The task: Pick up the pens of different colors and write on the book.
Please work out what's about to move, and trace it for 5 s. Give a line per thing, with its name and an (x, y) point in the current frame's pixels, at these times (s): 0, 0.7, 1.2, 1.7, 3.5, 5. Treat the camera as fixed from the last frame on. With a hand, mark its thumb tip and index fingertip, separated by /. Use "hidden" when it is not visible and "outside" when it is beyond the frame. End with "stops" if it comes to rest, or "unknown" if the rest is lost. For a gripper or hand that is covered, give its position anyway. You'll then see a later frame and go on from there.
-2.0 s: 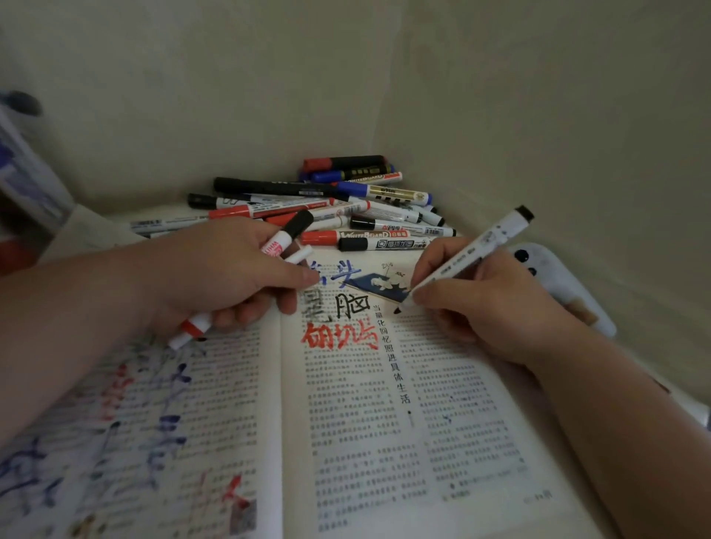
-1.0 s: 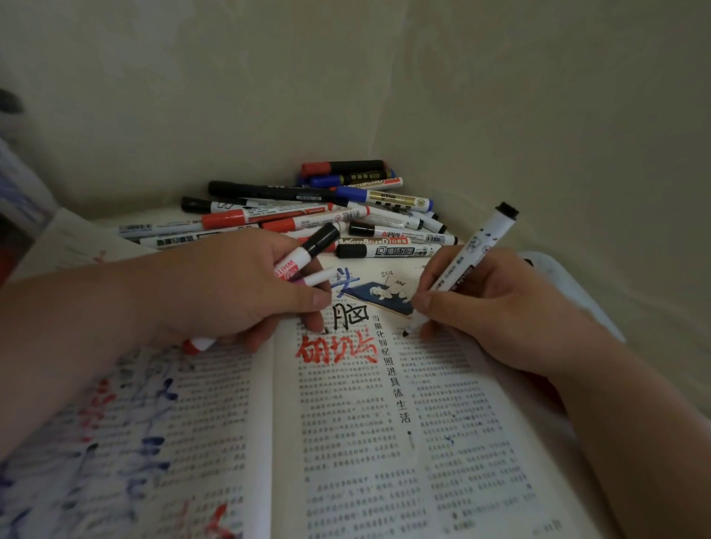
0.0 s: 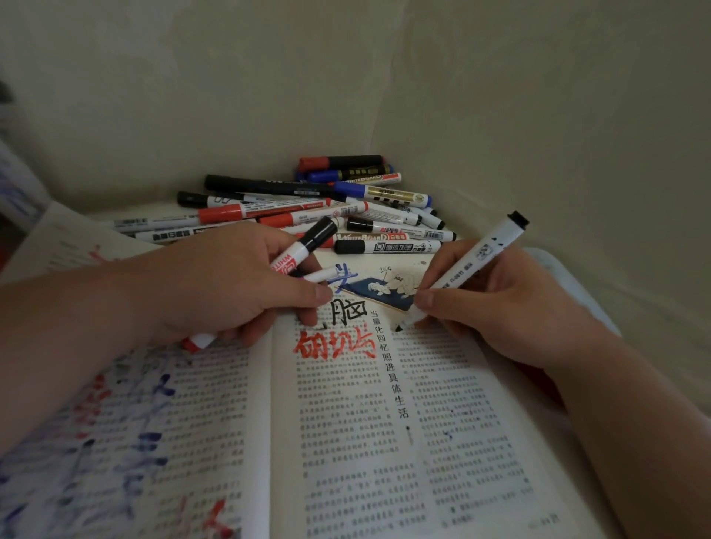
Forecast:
white marker with black end: (467, 269) (464, 266) (470, 274) (487, 250) (528, 261) hidden
thin white pen with pink band: (318, 277) (318, 278) (317, 278) (308, 268) (274, 277) (344, 244)
white marker with red end and black cap: (270, 277) (273, 276) (271, 276) (261, 270) (255, 276) (264, 269)
left hand: (335, 282)/(318, 301) (329, 287)/(320, 300) (327, 287)/(317, 299) (321, 288)/(322, 297) (316, 234)/(316, 263) (323, 238)/(352, 197)
right hand: (413, 297)/(427, 299) (416, 300)/(436, 304) (415, 305)/(433, 311) (414, 277)/(423, 267) (500, 280)/(535, 287) (359, 279)/(377, 262)

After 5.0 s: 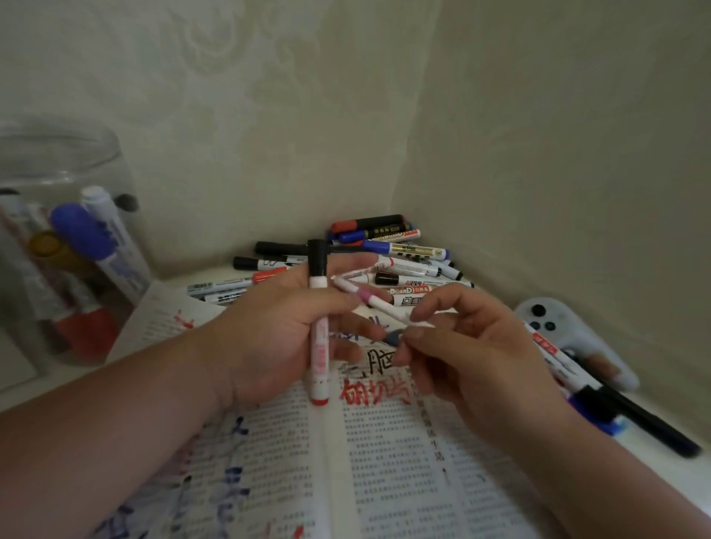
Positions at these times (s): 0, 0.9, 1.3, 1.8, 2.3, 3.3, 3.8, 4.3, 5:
thin white pen with pink band: (387, 308) (459, 320) (472, 308) (477, 335) (484, 324) (486, 335) (464, 322) (434, 330) (432, 333)
white marker with red end and black cap: (319, 328) (318, 360) (298, 361) (294, 365) (303, 369) (302, 368) (302, 373) (301, 375) (315, 381)
left hand: (367, 302)/(389, 266) (383, 304)/(351, 353) (364, 307)/(363, 347) (361, 334)/(352, 356) (388, 374)/(356, 369) (370, 367)/(374, 367) (365, 383)/(374, 382) (368, 388)/(370, 381) (382, 431)/(354, 391)
right hand: (398, 336)/(415, 323) (407, 319)/(395, 317) (434, 313)/(430, 337) (437, 362)/(444, 363) (450, 344)/(454, 355) (452, 358)/(455, 369) (433, 330)/(432, 337) (416, 343)/(404, 342) (396, 338)/(390, 354)

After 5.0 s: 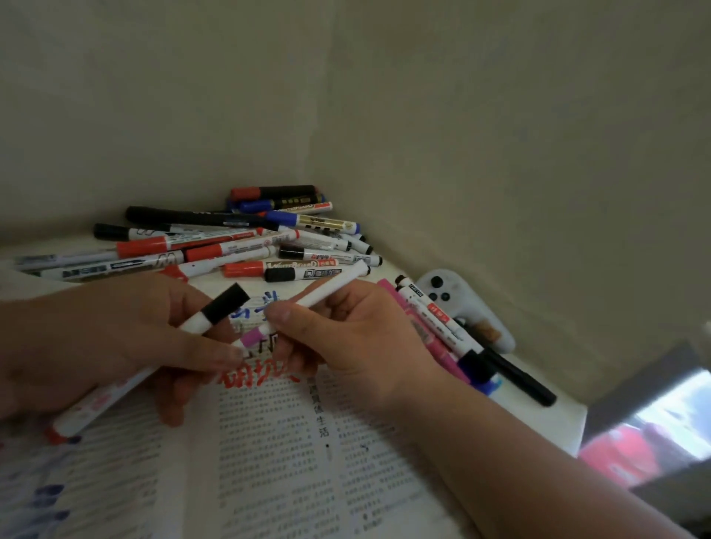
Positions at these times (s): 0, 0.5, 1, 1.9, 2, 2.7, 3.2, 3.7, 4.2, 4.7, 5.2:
thin white pen with pink band: (306, 302) (408, 221) (425, 256) (451, 310) stops
white marker with red end and black cap: (150, 365) (166, 332) (179, 307) (325, 283) (326, 283) (374, 300) (375, 300) (386, 293) (376, 297) (379, 301) (365, 285)
right hand: (278, 311)/(274, 330) (392, 240)/(407, 262) (422, 257)/(433, 269) (278, 295)/(283, 292) (277, 299)/(286, 297) (340, 318)/(339, 325) (336, 322)/(351, 330) (349, 315)/(361, 324) (329, 312)/(343, 324) (336, 315)/(355, 330) (314, 304)/(320, 307)

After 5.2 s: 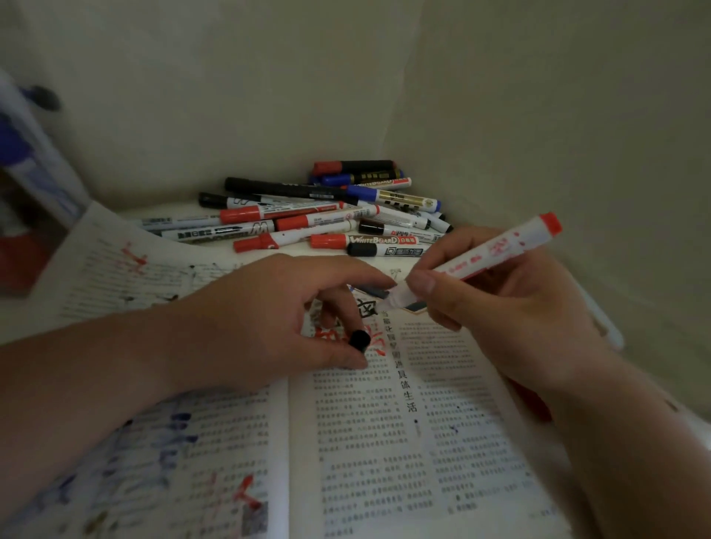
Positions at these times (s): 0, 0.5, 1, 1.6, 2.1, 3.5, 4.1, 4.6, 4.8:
white marker with red end and black cap: (472, 261) (421, 289) (375, 292) (450, 229) (525, 270) hidden hidden hidden hidden
white marker with black cap: (392, 250) (392, 250) (392, 250) (392, 250) (392, 250) (381, 224) (363, 228) (373, 199) (458, 177)
left hand: (382, 369)/(409, 285) (389, 372)/(428, 252) (402, 373)/(404, 247) (391, 344)/(403, 217) (365, 322)/(377, 305) (340, 262)/(345, 242) (351, 262)/(358, 257) (351, 248)/(392, 207) (358, 247)/(372, 235)
right hand: (415, 277)/(419, 282) (366, 319)/(378, 328) (350, 322)/(355, 331) (407, 240)/(406, 252) (512, 270)/(534, 270) (395, 246)/(390, 229) (379, 236)/(398, 197) (361, 217)/(349, 226) (424, 163)/(429, 201)

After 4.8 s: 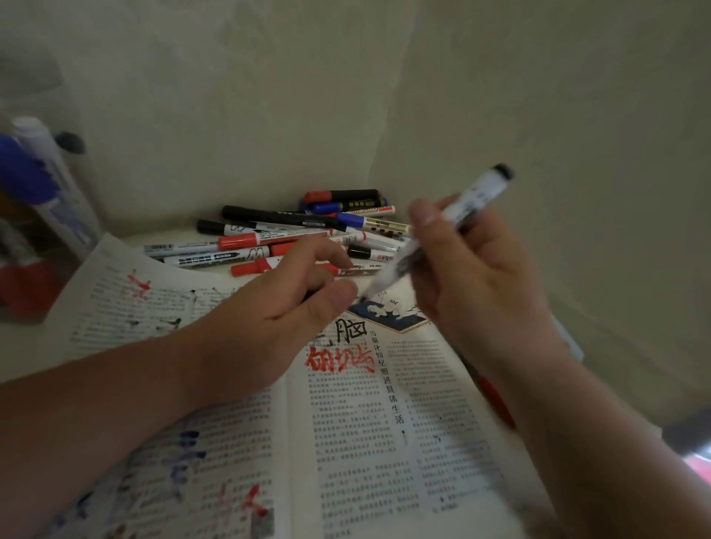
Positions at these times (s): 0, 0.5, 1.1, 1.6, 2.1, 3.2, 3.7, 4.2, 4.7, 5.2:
white marker with black cap: (438, 233) (461, 309) (463, 307) (483, 297) (485, 316) (480, 312) (531, 281) (407, 292) (364, 300) (470, 267)
left hand: (355, 278)/(366, 267) (354, 317)/(370, 261) (366, 335)/(368, 321) (368, 350)/(364, 341) (359, 351)/(359, 337) (359, 354)/(360, 338) (372, 365)/(363, 351) (370, 371)/(359, 359) (363, 361)/(354, 356) (369, 358)/(372, 336)
right hand: (410, 208)/(414, 240) (409, 327)/(414, 329) (417, 322)/(426, 333) (433, 307)/(440, 315) (427, 326)/(438, 334) (436, 328)/(446, 334) (469, 275)/(481, 286) (366, 310)/(384, 315) (337, 330)/(333, 327) (415, 278)/(423, 284)

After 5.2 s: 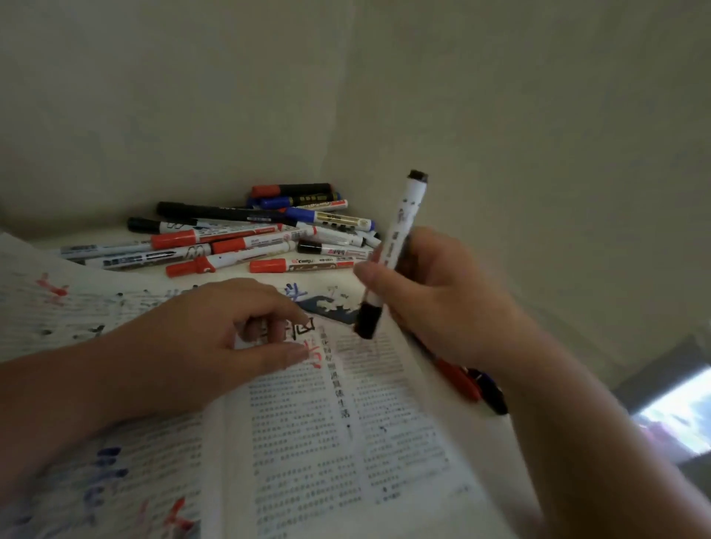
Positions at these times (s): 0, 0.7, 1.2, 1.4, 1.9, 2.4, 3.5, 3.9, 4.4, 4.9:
white marker with black cap: (392, 253) (475, 287) (459, 299) stops
black-capped marker labeled WHITEBOARD: (333, 250) (333, 250) (333, 250) (342, 250) (352, 218) (294, 230) (403, 292) (394, 297) (411, 290) (417, 285)
left hand: (305, 353)/(314, 331) (298, 353)/(302, 348) (304, 345)/(305, 340) (302, 343)/(303, 339) (279, 285)/(280, 238) (272, 260)/(304, 237) (290, 319)/(298, 276) (298, 339)/(320, 290) (295, 350)/(317, 300) (298, 348)/(319, 306)
right hand: (352, 269)/(362, 275) (448, 281)/(467, 289) (392, 226)/(392, 233) (363, 243)/(361, 237) (388, 215)/(395, 214) (286, 239)/(290, 234) (361, 318)/(365, 329) (352, 319)/(366, 330) (368, 309)/(376, 322) (377, 308)/(385, 316)

